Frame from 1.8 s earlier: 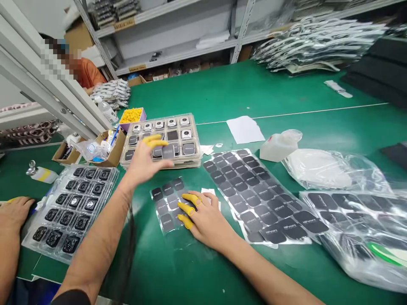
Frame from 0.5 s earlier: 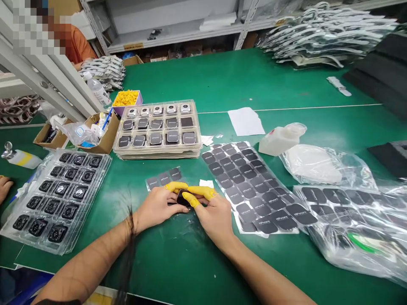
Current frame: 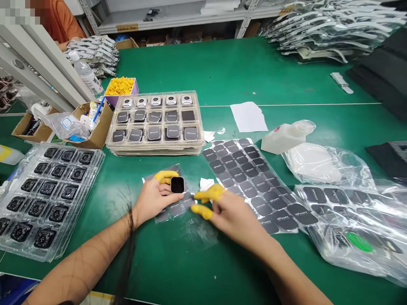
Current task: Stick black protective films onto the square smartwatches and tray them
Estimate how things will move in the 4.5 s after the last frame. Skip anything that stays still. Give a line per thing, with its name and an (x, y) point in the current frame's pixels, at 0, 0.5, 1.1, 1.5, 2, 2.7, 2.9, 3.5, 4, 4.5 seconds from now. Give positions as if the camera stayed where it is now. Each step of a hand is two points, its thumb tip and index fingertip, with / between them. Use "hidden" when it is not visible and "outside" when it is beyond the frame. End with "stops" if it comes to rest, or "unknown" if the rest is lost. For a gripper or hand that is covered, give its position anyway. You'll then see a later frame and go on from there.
square smartwatch: (177, 185) (180, 189) (176, 183) (172, 178) (171, 178) (168, 179) (169, 179) (182, 192) stops
small white wiping cloth: (206, 184) (185, 181) (206, 179) stops
black protective film: hidden hidden hidden hidden (182, 213) (182, 209) (186, 222) (188, 191) (204, 185) (190, 194)
left hand: (185, 197)/(177, 177) (184, 203)/(181, 183) (183, 198)/(177, 176) (181, 191)/(175, 172) (181, 191)/(172, 173) (178, 189)/(171, 174) (179, 189)/(170, 174) (188, 205)/(185, 187) stops
right hand: (196, 206)/(197, 199) (186, 190)/(181, 186) (194, 206)/(186, 191) (191, 196)/(187, 195) (191, 215)/(188, 200) (193, 200)/(180, 205) (200, 212)/(200, 222) (192, 188)/(195, 185) (209, 181)/(210, 179) (194, 189)/(197, 188)

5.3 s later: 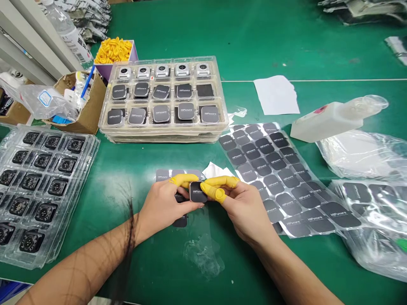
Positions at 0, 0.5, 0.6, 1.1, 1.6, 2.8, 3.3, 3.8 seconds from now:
square smartwatch: (198, 192) (194, 189) (193, 185) (181, 163) (205, 88) stops
square smartwatch: (203, 69) (203, 69) (203, 69) (203, 69) hidden (193, 183) stops
small white wiping cloth: (216, 171) (216, 171) (216, 171) (216, 171) (216, 171) (216, 171) (233, 177) (201, 222)
black protective film: (198, 192) (195, 189) (193, 185) (181, 163) hidden hidden hidden hidden
left hand: (201, 206)/(198, 185) (200, 203)/(195, 182) (199, 201)/(193, 181) (195, 177)/(178, 154) (214, 71)/(196, 59) (202, 199)/(194, 177) (203, 200)/(194, 175) (202, 200)/(196, 180)
right hand: (202, 190)/(203, 185) (210, 196)/(209, 172) (204, 203)/(195, 178) (195, 197)/(196, 173) (190, 196)/(187, 177) (212, 217)/(215, 221) (248, 180)/(243, 173) (247, 245)/(246, 242)

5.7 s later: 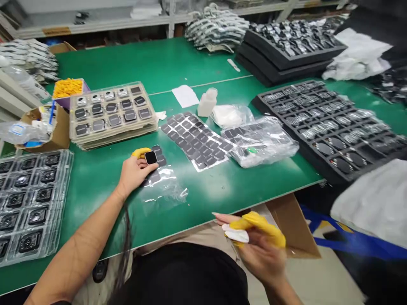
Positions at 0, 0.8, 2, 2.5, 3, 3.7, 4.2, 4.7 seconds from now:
square smartwatch: (151, 158) (148, 162) (139, 153) (140, 154) (138, 155) (147, 158) stops
small white wiping cloth: (235, 233) (152, 162) (173, 142) stops
small clear sheet of black films: (156, 169) (156, 169) (148, 171) (146, 171) (143, 173) (150, 170) stops
black protective film: hidden hidden (144, 169) (144, 169) (144, 176) (150, 156) stops
left hand: (158, 165)/(150, 153) (157, 166)/(152, 156) (148, 156)/(146, 153) (149, 157)/(145, 153) (146, 158)/(145, 155) (155, 165)/(151, 158) stops
right hand: (225, 226)/(224, 217) (153, 153)/(152, 154) (157, 167)/(150, 173) (152, 180)/(148, 167) (155, 170)/(146, 171) (149, 154)/(154, 154) stops

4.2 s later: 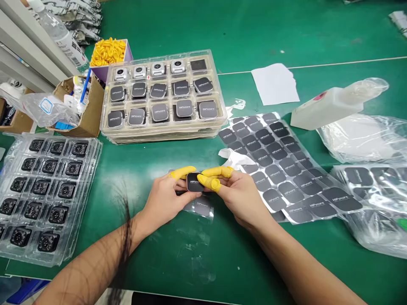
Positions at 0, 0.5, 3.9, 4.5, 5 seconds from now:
square smartwatch: (195, 182) (195, 182) (195, 64) stops
square smartwatch: (177, 67) (177, 67) (182, 190) (186, 190) (181, 183)
left hand: (202, 195)/(197, 175) (201, 194)/(197, 178) (201, 210)/(182, 187) (193, 204)/(190, 187) (190, 197)/(182, 174)
right hand: (199, 182)/(200, 176) (198, 180)/(199, 175) (205, 186)/(209, 164) (187, 195)/(186, 179) (198, 226)/(194, 213)

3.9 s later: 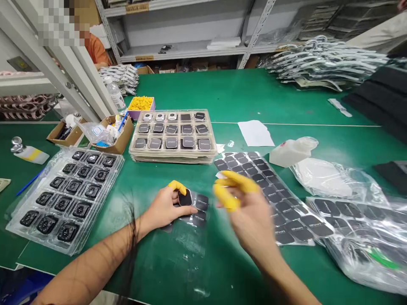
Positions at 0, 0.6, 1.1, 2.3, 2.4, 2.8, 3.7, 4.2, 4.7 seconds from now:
square smartwatch: (184, 198) (186, 199) (183, 193) (182, 192) (185, 192) (186, 194) (186, 176) (184, 187) (196, 199)
small white wiping cloth: (227, 181) (227, 181) (227, 181) (182, 190) (200, 184) (197, 192) (223, 182) stops
small clear sheet of black films: (191, 212) (191, 212) (191, 212) (191, 212) (191, 212) (191, 212) (182, 214) (178, 215) (178, 215)
black protective film: hidden hidden hidden hidden hidden hidden (197, 203) (193, 242) (198, 201)
left hand: (198, 215)/(185, 197) (192, 212)/(191, 199) (191, 205)/(185, 188) (193, 207)/(188, 190) (193, 206)/(187, 190) (194, 207)/(187, 191) (197, 192)/(184, 173) (198, 199)/(186, 183) (202, 211)/(198, 208)
right hand: (202, 194)/(205, 179) (188, 203)/(188, 190) (195, 224)/(193, 212) (193, 190)/(193, 190) (196, 187)/(196, 189) (198, 187)/(198, 188) (201, 202)/(198, 197) (207, 234)/(201, 243) (201, 200)/(204, 196)

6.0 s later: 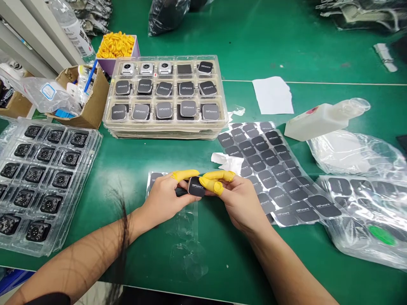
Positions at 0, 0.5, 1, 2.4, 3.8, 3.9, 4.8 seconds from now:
square smartwatch: (196, 186) (194, 183) (191, 182) (183, 66) stops
square smartwatch: (165, 68) (165, 68) (165, 68) (175, 108) (188, 182) (185, 177) (188, 179)
small white wiping cloth: (227, 163) (227, 163) (227, 163) (227, 163) (227, 163) (227, 163) (232, 174)
small clear sheet of black films: (172, 202) (172, 202) (172, 202) hidden (170, 212) stops
left hand: (197, 197)/(193, 191) (198, 196)/(191, 190) (201, 195)/(190, 173) (202, 112)/(178, 111) (195, 196)/(187, 193) (195, 193)/(186, 188) (193, 193)/(189, 188)
right hand: (202, 185)/(203, 177) (209, 184)/(213, 167) (206, 189)/(204, 165) unknown

